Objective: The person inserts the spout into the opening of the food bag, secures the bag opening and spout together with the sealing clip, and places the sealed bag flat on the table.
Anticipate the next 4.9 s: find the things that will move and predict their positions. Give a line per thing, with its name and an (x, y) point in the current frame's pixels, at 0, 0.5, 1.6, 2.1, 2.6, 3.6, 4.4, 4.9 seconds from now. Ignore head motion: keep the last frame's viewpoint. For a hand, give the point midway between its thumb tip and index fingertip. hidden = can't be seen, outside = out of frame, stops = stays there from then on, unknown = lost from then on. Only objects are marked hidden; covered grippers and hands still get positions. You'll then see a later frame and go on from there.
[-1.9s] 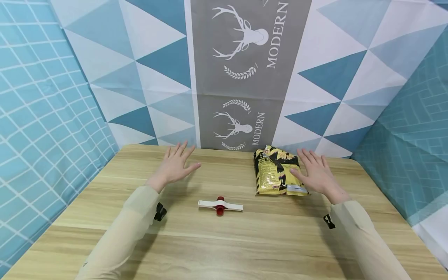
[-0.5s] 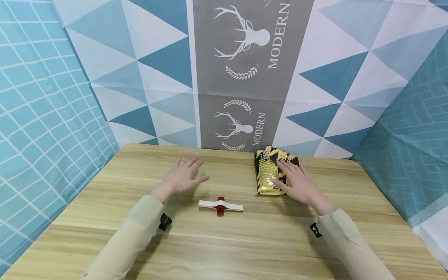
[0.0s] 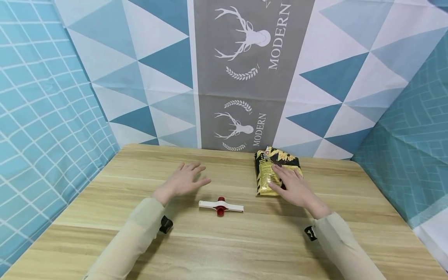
red spout: (221, 208) (221, 208) (221, 208) (221, 208) (221, 208) (221, 207) (222, 207) (225, 197)
left hand: (203, 174) (206, 177) (211, 188) (215, 195) (216, 201) (215, 210) (215, 211) (218, 203)
right hand: (268, 176) (263, 180) (251, 191) (246, 196) (239, 201) (231, 209) (234, 213) (236, 204)

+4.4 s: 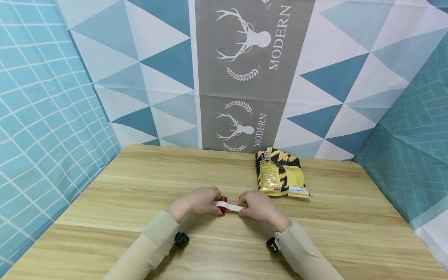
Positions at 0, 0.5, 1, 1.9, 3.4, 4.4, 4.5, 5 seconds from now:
white sealing clip: (223, 205) (227, 199) (229, 197) (232, 186) stops
red spout: (223, 207) (225, 197) (228, 191) (230, 180) (231, 180) (232, 179) (232, 179) (228, 179)
left hand: (216, 211) (219, 203) (223, 199) (226, 185) (227, 186) (227, 184) stops
right hand: (235, 213) (237, 204) (241, 200) (240, 188) (242, 189) (243, 185) (243, 185) (240, 188)

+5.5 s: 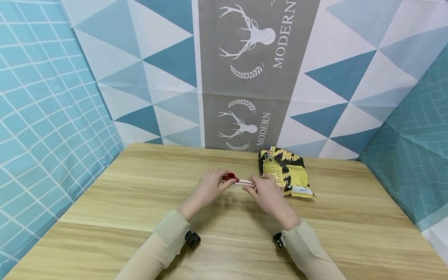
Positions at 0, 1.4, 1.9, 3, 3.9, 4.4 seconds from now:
white sealing clip: (237, 184) (237, 184) (236, 186) (233, 193) (232, 197) (231, 201)

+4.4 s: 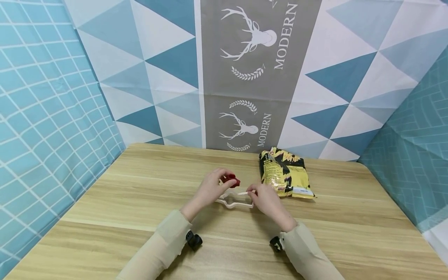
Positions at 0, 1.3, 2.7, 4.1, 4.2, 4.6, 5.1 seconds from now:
right hand: (244, 193) (245, 204) (286, 171) (299, 175) (300, 176) (298, 176) (304, 174)

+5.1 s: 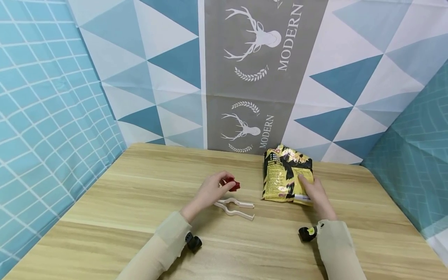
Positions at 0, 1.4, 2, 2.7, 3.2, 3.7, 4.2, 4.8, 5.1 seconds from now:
red spout: (234, 184) (237, 178) (240, 175) (245, 172) (246, 170) (248, 166) (250, 161) (257, 159) (261, 160)
yellow and black food bag: (288, 176) (288, 180) (290, 183) (288, 189) (285, 193) (286, 192) (285, 194) stops
left hand: (232, 182) (234, 175) (238, 172) (241, 168) (243, 166) (244, 162) (245, 156) (252, 154) (257, 157)
right hand: (307, 177) (303, 178) (305, 183) (304, 185) (306, 188) (306, 187) stops

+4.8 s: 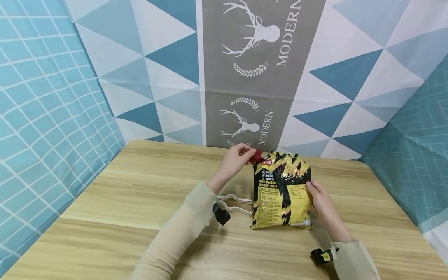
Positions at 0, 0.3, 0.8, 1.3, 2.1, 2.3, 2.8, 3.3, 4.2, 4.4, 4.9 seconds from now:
red spout: (256, 156) (260, 157) hidden hidden hidden hidden hidden hidden (263, 161) stops
left hand: (251, 151) (255, 154) (257, 159) (257, 160) (257, 162) (258, 162) (261, 162) (262, 163) (242, 169) (236, 181) (226, 204)
right hand: (303, 181) (303, 181) (303, 181) (304, 177) (285, 155) (276, 152) (261, 159) (263, 160) (269, 158) stops

